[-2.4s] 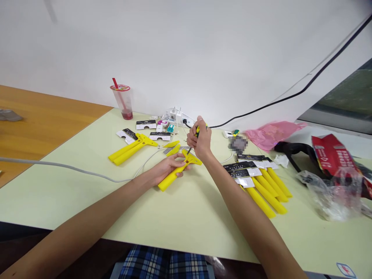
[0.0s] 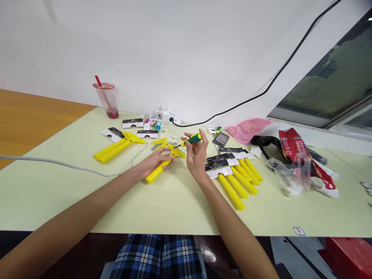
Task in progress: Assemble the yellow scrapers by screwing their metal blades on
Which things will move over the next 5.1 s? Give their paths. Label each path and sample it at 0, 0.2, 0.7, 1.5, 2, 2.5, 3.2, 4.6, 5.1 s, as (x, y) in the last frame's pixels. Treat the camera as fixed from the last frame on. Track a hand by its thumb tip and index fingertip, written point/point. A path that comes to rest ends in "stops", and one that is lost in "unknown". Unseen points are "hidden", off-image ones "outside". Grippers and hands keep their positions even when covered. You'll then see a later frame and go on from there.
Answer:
right hand: (187, 143)/(198, 128) (189, 143)/(199, 126) (185, 144)/(199, 129) (186, 144)/(203, 126) (184, 143)/(195, 136) (189, 141)/(196, 134) (189, 143)/(197, 129) (185, 144)/(194, 132) (183, 146)/(192, 132)

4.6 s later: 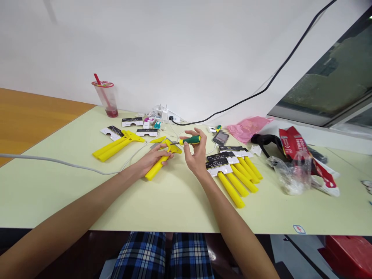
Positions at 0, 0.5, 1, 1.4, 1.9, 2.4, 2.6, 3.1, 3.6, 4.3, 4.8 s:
green and yellow screwdriver: (188, 140) (188, 141) (191, 141) (190, 141) (190, 141) (188, 140) (190, 141) (188, 140) (191, 140) (196, 143) (196, 143)
right hand: (185, 141)/(194, 129) (183, 144)/(192, 130) (187, 139)/(197, 129) (185, 139)/(194, 132) (184, 140)/(192, 132) (184, 141)/(192, 130) (185, 139)/(194, 134) (182, 141)/(191, 132) (183, 139)/(192, 140) (186, 135)/(200, 146) (190, 134)/(199, 145)

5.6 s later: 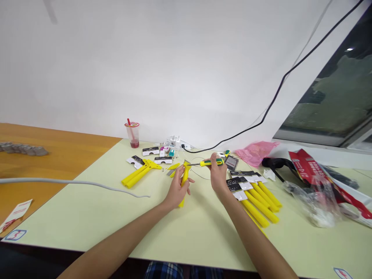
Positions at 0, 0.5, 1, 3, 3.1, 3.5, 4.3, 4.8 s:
green and yellow screwdriver: (209, 163) (216, 179) (215, 172) hidden (234, 166) (234, 166) (191, 158) (174, 158)
yellow scraper with blade: (184, 182) (196, 195) (193, 192) (172, 177) (173, 177) (171, 174) (155, 168) (154, 165)
left hand: (191, 180)/(186, 165) (205, 192)/(202, 176) (202, 189)/(198, 175) (174, 177)/(179, 159) (176, 176)/(179, 159) (173, 173)/(176, 156) (156, 157)/(155, 151) (154, 156)/(154, 150)
right hand: (211, 153)/(210, 161) (203, 177)/(214, 178) (222, 157)/(224, 166) unknown

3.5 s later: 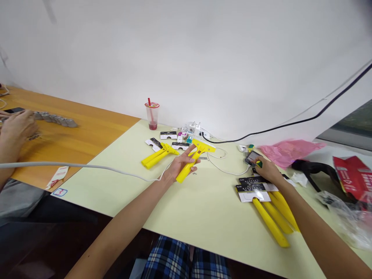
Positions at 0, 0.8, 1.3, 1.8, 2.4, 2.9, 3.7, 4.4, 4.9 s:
green and yellow screwdriver: (257, 163) (210, 147) (191, 145) (210, 141) (237, 167) (247, 173) (240, 178) stops
yellow scraper with blade: (191, 162) (174, 154) (173, 151) (176, 153) (186, 152) (236, 134) (238, 128) (232, 132) (235, 113)
black and white card sleeve: (180, 146) (180, 146) (187, 144) (194, 141) (225, 152) (239, 153) (234, 159) (232, 160) (230, 162)
left hand: (194, 162)/(197, 144) (177, 143)/(175, 135) (175, 141)/(174, 135) (179, 144)/(178, 138) (195, 139)/(189, 133) (259, 119)/(240, 99) (259, 122)/(243, 105) (254, 108)/(234, 102) (244, 92)/(231, 87)
right hand: (256, 166)/(253, 163) (210, 151)/(207, 148) (181, 150)/(190, 146) (201, 144)/(206, 141) (230, 157)/(228, 159) (246, 153)/(235, 162) (241, 155)/(232, 162) (239, 155)/(231, 162) (241, 155)/(236, 167)

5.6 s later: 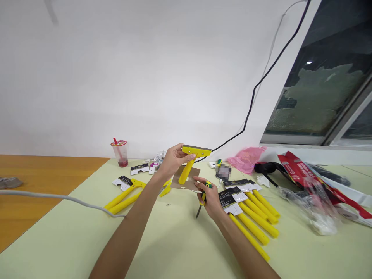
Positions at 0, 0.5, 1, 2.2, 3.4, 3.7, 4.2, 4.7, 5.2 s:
green and yellow screwdriver: (203, 198) (202, 199) (208, 193) (201, 213) (200, 219) (202, 216) (201, 208) (226, 255) outside
yellow scraper with blade: (189, 164) (189, 171) (193, 169) (186, 169) (186, 171) (185, 176) (188, 173) (200, 194) (223, 221)
black and white card sleeve: (186, 179) (186, 178) (195, 173) (182, 161) (182, 151) (177, 155) (175, 157) (187, 175) (205, 202)
left hand: (199, 156)/(192, 152) (197, 167)/(191, 163) (184, 163)/(186, 169) (186, 149)/(180, 152) (186, 150)/(184, 141) (178, 154)/(178, 152) (174, 155)/(175, 157) (192, 173)/(188, 168) (209, 198)/(207, 196)
right hand: (195, 183)/(194, 179) (195, 183)/(194, 179) (200, 177)/(205, 175) (188, 184)/(185, 187) (193, 185)/(186, 194) (194, 186)/(188, 190) (196, 180)/(197, 184) (208, 211)/(211, 214) (234, 239)/(242, 241)

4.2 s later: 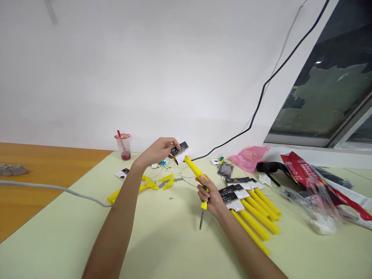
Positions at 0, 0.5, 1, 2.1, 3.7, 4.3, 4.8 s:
green and yellow screwdriver: (205, 203) (229, 248) outside (193, 176) (188, 181) (186, 184) (193, 183)
yellow scraper with blade: (194, 167) (205, 189) (226, 215) (222, 216) stops
black and white card sleeve: (181, 151) (192, 170) (208, 197) (211, 197) stops
yellow scraper handle: (142, 188) (142, 188) (142, 188) (126, 197) (139, 182) (165, 203) (184, 194)
left hand: (179, 149)/(181, 152) (196, 169)/(192, 164) (211, 194)/(209, 192) (152, 178)/(155, 177) (156, 172)/(158, 173) (166, 179)/(167, 180) (170, 186)/(169, 182)
right hand: (200, 176)/(201, 179) (212, 205)/(215, 209) (237, 233)/(244, 236) (194, 172)/(192, 176) (189, 180)/(188, 179) (176, 186)/(182, 187) (180, 183)/(189, 185)

